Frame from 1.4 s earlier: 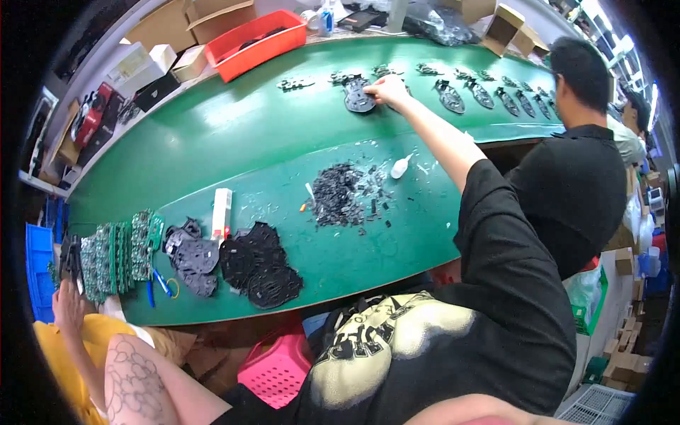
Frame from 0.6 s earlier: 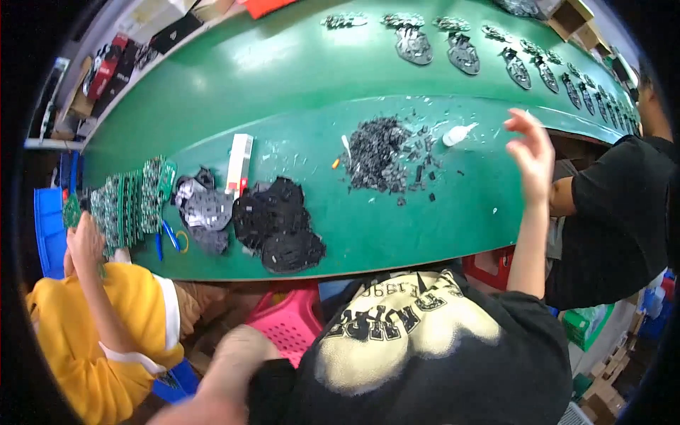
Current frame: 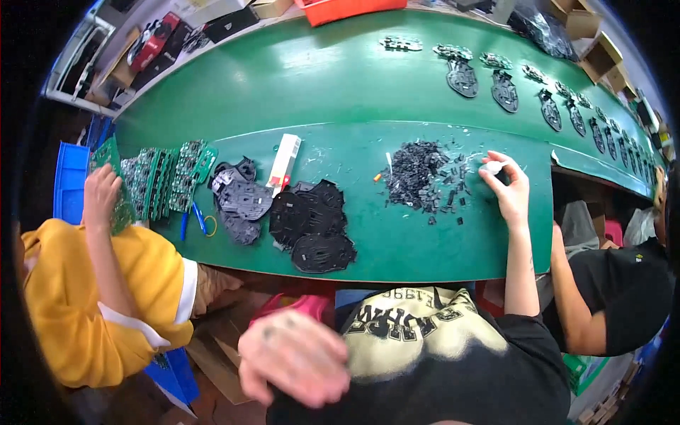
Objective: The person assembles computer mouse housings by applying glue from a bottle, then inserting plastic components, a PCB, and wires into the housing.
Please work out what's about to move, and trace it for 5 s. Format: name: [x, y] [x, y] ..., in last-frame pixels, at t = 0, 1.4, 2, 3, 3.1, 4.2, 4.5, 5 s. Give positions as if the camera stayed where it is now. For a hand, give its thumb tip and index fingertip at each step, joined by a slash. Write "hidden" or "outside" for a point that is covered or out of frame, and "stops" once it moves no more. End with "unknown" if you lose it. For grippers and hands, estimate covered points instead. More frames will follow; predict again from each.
small white glue bottle: [493, 168] [517, 254] [491, 283] [470, 272] [465, 272] [417, 270] [429, 258] [415, 246]
black mouse housing: hidden [449, 254] [465, 255] [450, 251] stops
black mouse housing: hidden [332, 245] [332, 245] [357, 262] [357, 262] [381, 250] [385, 249] [391, 251]
black mouse housing: hidden hidden hidden [327, 217] [327, 217] [327, 217] [327, 217] [333, 249]
left hand: [265, 399]/[315, 396] [424, 294]/[414, 251] [440, 289]/[447, 268] [372, 292]/[366, 272] [374, 293]/[370, 274] [393, 282]/[374, 263] [393, 282]/[376, 258] [363, 280]/[355, 258]
right hand: [484, 172]/[489, 155] [537, 241]/[518, 247] [484, 269]/[491, 274] [485, 260]/[473, 261] [479, 259]/[469, 261] [398, 261]/[411, 263] [433, 240]/[434, 246] [433, 220]/[425, 238]

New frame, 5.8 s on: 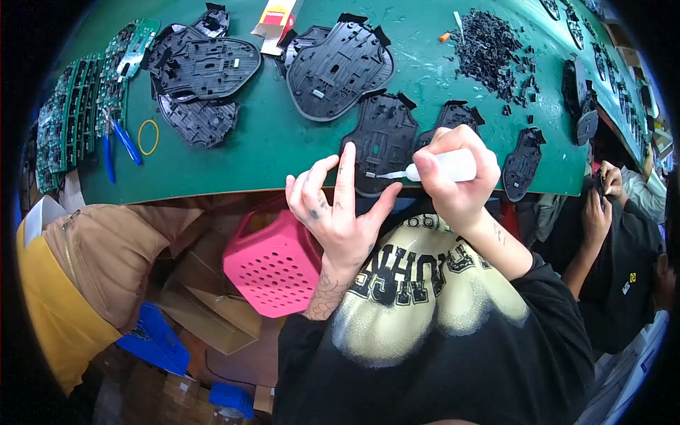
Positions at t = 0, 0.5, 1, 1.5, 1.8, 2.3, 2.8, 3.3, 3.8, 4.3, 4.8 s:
small white glue bottle: [444, 167] [441, 167] [540, 146] [577, 85] outside outside stops
black mouse housing: [452, 125] [452, 125] [452, 125] [452, 125] [452, 125] [452, 125] [452, 125] [452, 125] [452, 125] [452, 125] [453, 160]
black mouse housing: [382, 138] [385, 138] [378, 147] [378, 147] [378, 147] [378, 147] [378, 147] [362, 147] [361, 143] [494, 107] outside
left hand: [392, 185]/[350, 148] [394, 183]/[351, 147] [291, 199]/[287, 188] [291, 171]/[290, 171] [280, 188]/[275, 188] [419, 393]/[429, 399] unknown
right hand: [405, 159]/[426, 156] [403, 160]/[424, 156] [544, 143]/[536, 114] [569, 98]/[576, 82] outside [527, 28]/[522, 24] [514, 59]/[516, 57] [526, 79]/[531, 76] [469, 139]/[471, 136] [478, 101]/[470, 83] outside

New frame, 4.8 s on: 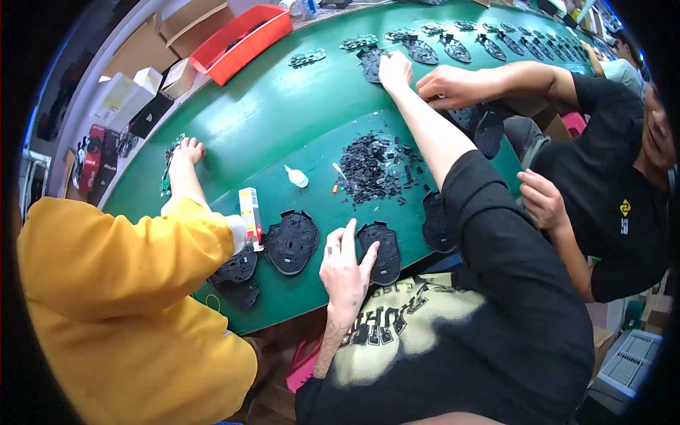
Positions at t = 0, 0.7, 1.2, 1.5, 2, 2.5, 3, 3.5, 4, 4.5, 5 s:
black mouse housing: [438, 221] [438, 221] [438, 221] [438, 221] [438, 221] [438, 221] [438, 221] [441, 218] [416, 235] [406, 235] [351, 212]
black mouse housing: [379, 253] [369, 249] [353, 264] [352, 266] [352, 249] [355, 241] [362, 235] [351, 70] [344, 74] [348, 78] [348, 78]
black mouse housing: [372, 64] [364, 63] [393, 59] stops
left hand: [373, 244]/[351, 224] [358, 241]/[342, 227] [340, 248]/[330, 231] [331, 248]/[326, 232] [343, 240]/[328, 220] [345, 232]/[330, 214] [353, 227]/[336, 208] [425, 231]/[429, 204] [406, 241]/[406, 227] [395, 228]/[384, 213] [340, 216]/[327, 203]
right hand: [381, 56]/[384, 60] [356, 63]/[362, 59] [388, 149]/[392, 146] [409, 143]/[416, 141] [396, 136]/[403, 133] [388, 169]/[390, 165] [379, 229]/[373, 201] [355, 65]/[360, 60] [345, 64]/[360, 62] [406, 143]/[409, 137] [391, 181]/[385, 177]

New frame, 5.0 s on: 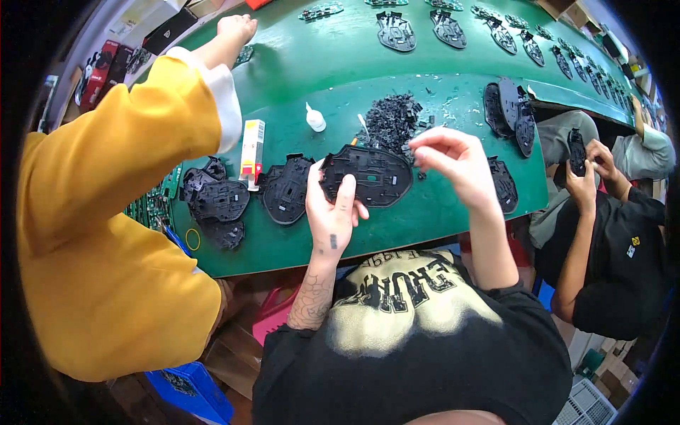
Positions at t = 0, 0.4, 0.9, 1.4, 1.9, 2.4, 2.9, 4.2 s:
small white glue bottle: [316, 119] [316, 119] [316, 119] [316, 119] [316, 119] [296, 115] [336, 137] [386, 224]
black mouse housing: [367, 175] [372, 186] [387, 186] [353, 33] [366, 35] [348, 34] stops
black mouse housing: [288, 190] [288, 190] [288, 190] [302, 187] [338, 214] [339, 226] [339, 226] [349, 209]
black mouse housing: hidden hidden hidden hidden [300, 184] [288, 179] [295, 197] [297, 205]
left hand: [351, 176]/[340, 159] [356, 186]/[343, 168] [376, 188]/[359, 157] [318, 203]/[297, 172] [363, 225]/[338, 193] [304, 196]/[294, 176] [307, 223]/[299, 217] [355, 256]/[361, 248]
right hand: [419, 153]/[413, 147] [382, 177]/[383, 161] [394, 179]/[388, 168] [361, 25]/[369, 26] [374, 20]/[384, 22] [321, 108]/[317, 85] [367, 121]/[357, 99] [384, 213]/[398, 219]

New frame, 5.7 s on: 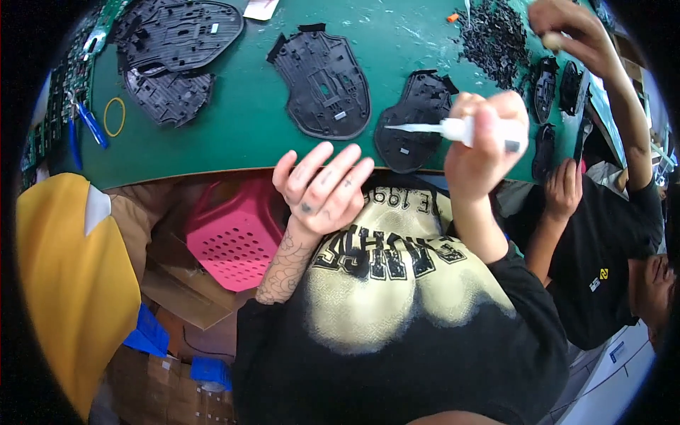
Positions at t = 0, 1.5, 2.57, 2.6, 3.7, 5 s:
small white glue bottle: [478, 132] outside outside stops
black mouse housing: [414, 120] [414, 120] [414, 120] [414, 120] [414, 120] [391, 128]
black mouse housing: [322, 83] [298, 99] [352, 102] [355, 102] [506, 101] hidden
left hand: [350, 176]/[366, 165] [276, 74]/[249, 36] [313, 63]/[297, 30] [321, 62]/[305, 30] [488, 71]/[473, 31] [394, 112]/[383, 64]
right hand: [470, 107]/[476, 117] outside [510, 51]/[517, 59] [507, 51]/[515, 59] [494, 108]/[487, 78] [527, 23]/[527, 21]

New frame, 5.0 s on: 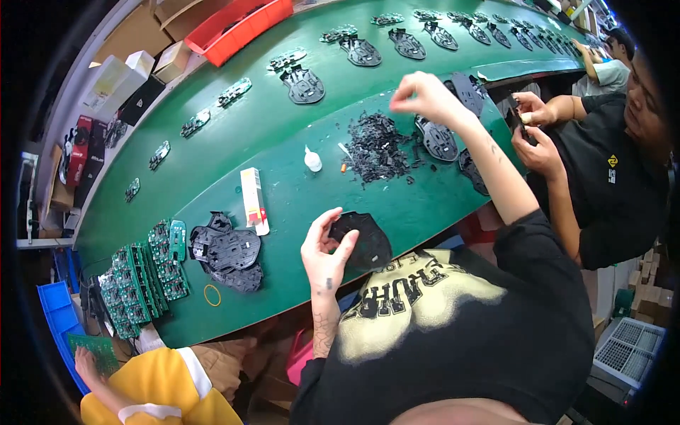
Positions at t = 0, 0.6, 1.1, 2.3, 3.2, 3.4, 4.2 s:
black mouse housing: [361, 240] [361, 234] [353, 220] [271, 101] [264, 109] [264, 109] hidden
bunch of black mouse housings: [225, 248] [225, 248] [225, 248] [223, 245] [285, 241] [362, 242] [357, 235]
left hand: [356, 232]/[337, 211] [343, 216]/[333, 201] [339, 214]/[315, 202] [230, 243]/[183, 260] [270, 250]/[254, 245] [335, 248]/[319, 240] [278, 255]/[260, 235]
right hand: [393, 108]/[394, 103] [412, 145]/[414, 141] [386, 177]/[385, 171] [274, 93]/[290, 84] [347, 222]/[331, 204] [372, 224]/[367, 215] [365, 219]/[371, 189]

